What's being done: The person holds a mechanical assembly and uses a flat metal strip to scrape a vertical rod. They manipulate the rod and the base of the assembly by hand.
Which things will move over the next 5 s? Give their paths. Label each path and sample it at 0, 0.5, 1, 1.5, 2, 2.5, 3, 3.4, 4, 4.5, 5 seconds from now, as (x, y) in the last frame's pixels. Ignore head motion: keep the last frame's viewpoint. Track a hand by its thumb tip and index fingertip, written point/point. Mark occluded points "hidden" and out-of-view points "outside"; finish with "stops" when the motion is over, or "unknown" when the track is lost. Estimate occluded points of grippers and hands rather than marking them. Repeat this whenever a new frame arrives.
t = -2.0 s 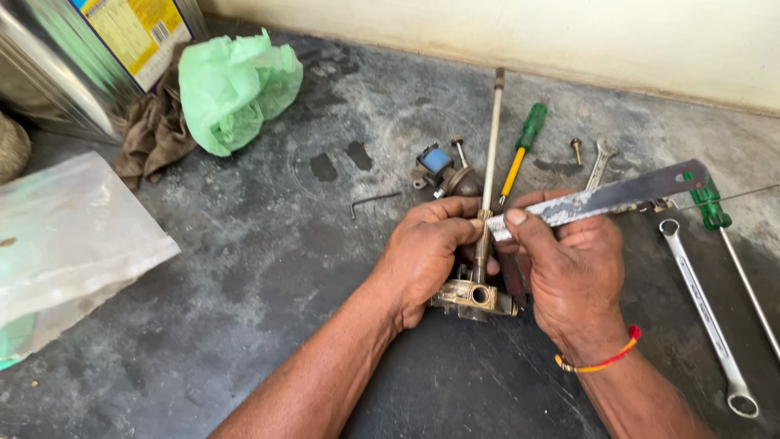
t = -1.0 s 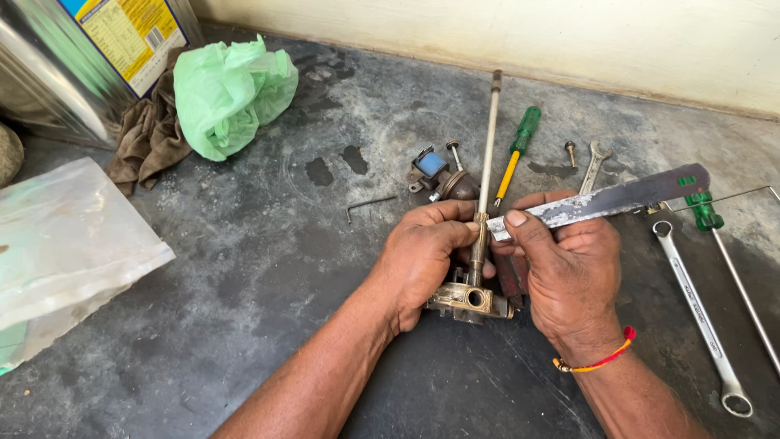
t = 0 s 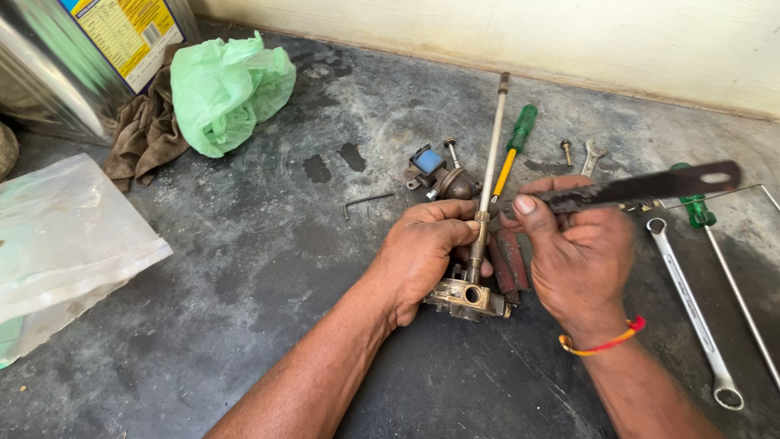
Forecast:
flat metal strip: (617, 193) (597, 183) (623, 184) (631, 186) (627, 192) (593, 194) (621, 181) (608, 182) (603, 252) (576, 275) (574, 270)
left hand: (474, 224)/(489, 212) (477, 231)/(497, 219) (479, 228)/(498, 219) (482, 227)/(493, 218) (485, 226)/(498, 218) (484, 235)/(495, 216) (490, 246)/(497, 216) (465, 251)/(496, 215) (464, 245)/(495, 208) stops
right hand: (517, 197)/(521, 192) (504, 212)/(509, 210) (521, 194)/(524, 195) (527, 198)/(539, 194) (525, 204)/(532, 197) (502, 207)/(511, 202) (519, 202)/(529, 204) (529, 206)/(522, 198) (515, 252)/(512, 233) (509, 247)/(513, 236) (505, 252)/(513, 245)

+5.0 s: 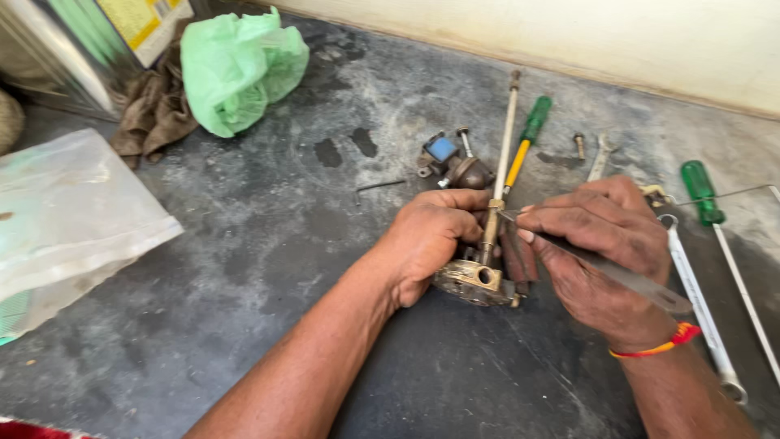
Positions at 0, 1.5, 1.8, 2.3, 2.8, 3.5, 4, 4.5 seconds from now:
flat metal strip: (591, 260) (588, 283) (575, 287) (583, 284) (586, 277) (600, 255) (606, 261) (610, 253)
left hand: (480, 234)/(511, 210) (480, 237)/(503, 195) (482, 236)/(500, 192) (486, 242)/(501, 196) (478, 236)/(497, 191) (474, 240)/(506, 204) (475, 241)/(511, 209) (473, 234)/(505, 201)
right hand: (520, 241)/(530, 233) (522, 244)/(518, 244) (510, 244)/(503, 224) (522, 246)/(516, 233) (531, 242)/(520, 228) (536, 230)/(535, 222) (541, 242)/(543, 230) (540, 232)/(551, 221)

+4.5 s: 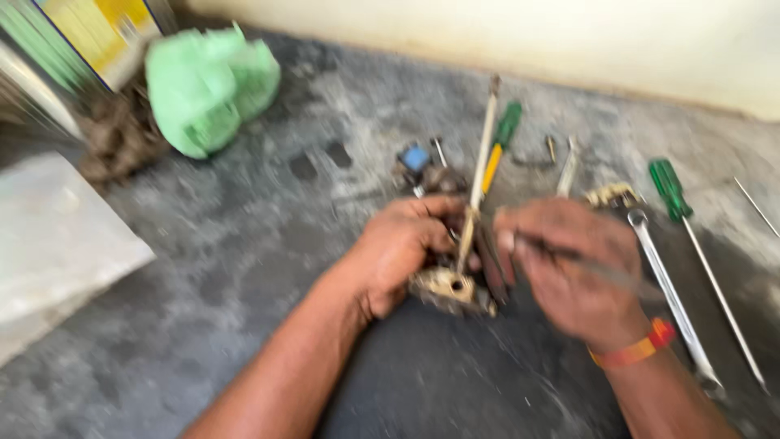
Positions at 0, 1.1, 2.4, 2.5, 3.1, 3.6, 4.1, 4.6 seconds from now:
flat metal strip: (579, 260) (555, 301) (534, 320) (538, 325) (527, 342) (529, 341) (538, 341) (540, 334)
left hand: (453, 246)/(484, 212) (461, 198)/(478, 221) (464, 203)/(469, 224) (462, 204)/(472, 225) (458, 195)/(473, 209) (471, 203)/(472, 221) stops
right hand: (513, 242)/(521, 231) (498, 269)/(503, 251) (489, 261)/(482, 250) (492, 263)/(483, 249) (477, 271)/(462, 260) (477, 281)/(464, 266) (492, 273)/(475, 267) (493, 269)/(481, 263)

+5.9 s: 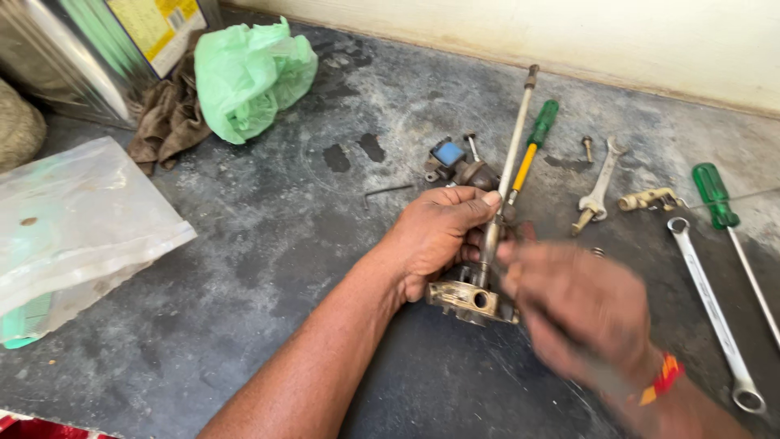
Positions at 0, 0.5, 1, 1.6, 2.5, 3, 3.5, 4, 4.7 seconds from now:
flat metal strip: (570, 339) (585, 328) (581, 320) (583, 318) (580, 368) (576, 352) (566, 343) (582, 329) (582, 340)
left hand: (494, 200)/(500, 216) (499, 199)/(508, 216) (501, 198)/(511, 217) (501, 203)/(502, 222) (507, 199)/(501, 223) (502, 196)/(494, 219) (503, 195)/(493, 223) (510, 197)/(499, 223) (510, 200)/(497, 224)
right hand: (526, 282)/(521, 279) (539, 279)/(530, 275) (532, 270)/(530, 264) (533, 278)/(528, 272) (521, 308)/(521, 293) (506, 299)/(510, 283) (512, 293)/(512, 277) (523, 276)/(524, 270) (525, 277)/(523, 270)

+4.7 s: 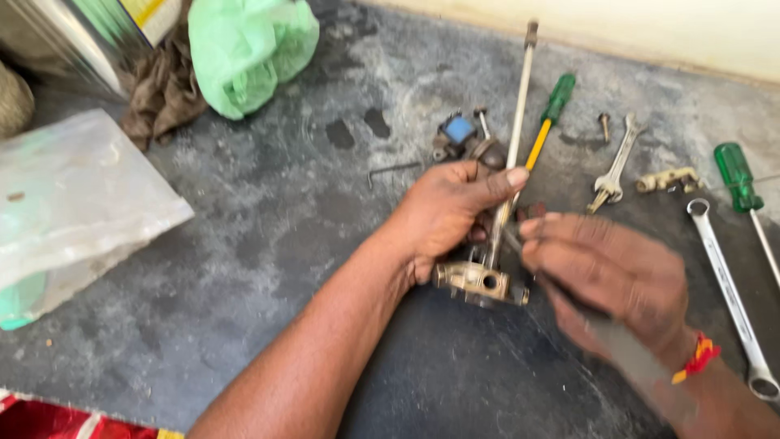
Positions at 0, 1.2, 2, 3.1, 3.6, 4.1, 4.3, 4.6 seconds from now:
flat metal strip: (597, 323) (592, 346) (601, 317) (594, 339) (605, 313) (604, 318) (602, 321) (597, 344)
right hand: (537, 257)/(536, 250) (535, 286)/(528, 263) (532, 255)/(537, 245) (529, 278)/(532, 262) (530, 261)/(535, 248) (544, 262)/(543, 265) (533, 262)/(537, 255) (532, 271)/(536, 262)

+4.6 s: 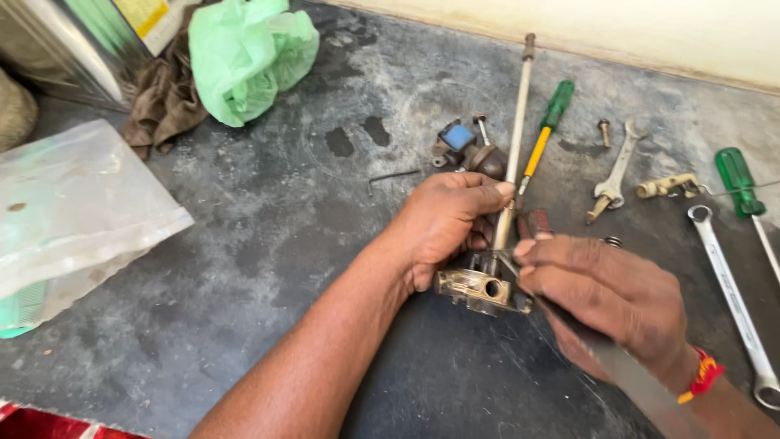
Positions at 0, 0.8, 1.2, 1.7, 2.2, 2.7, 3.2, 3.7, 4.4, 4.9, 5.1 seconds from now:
flat metal strip: (595, 348) (610, 312) (599, 327) (593, 324) (604, 328) (609, 316) (609, 308) (638, 301) (638, 311) (608, 317) (587, 336)
right hand: (529, 273)/(533, 265) (531, 254)/(537, 247) (539, 272)/(535, 263) (524, 265)/(527, 268) (527, 269)/(533, 266) (537, 260)/(538, 254) (525, 245)/(532, 243) (561, 245)/(569, 238) (538, 265)/(549, 248) (532, 250)/(534, 247) (523, 250)/(525, 241)

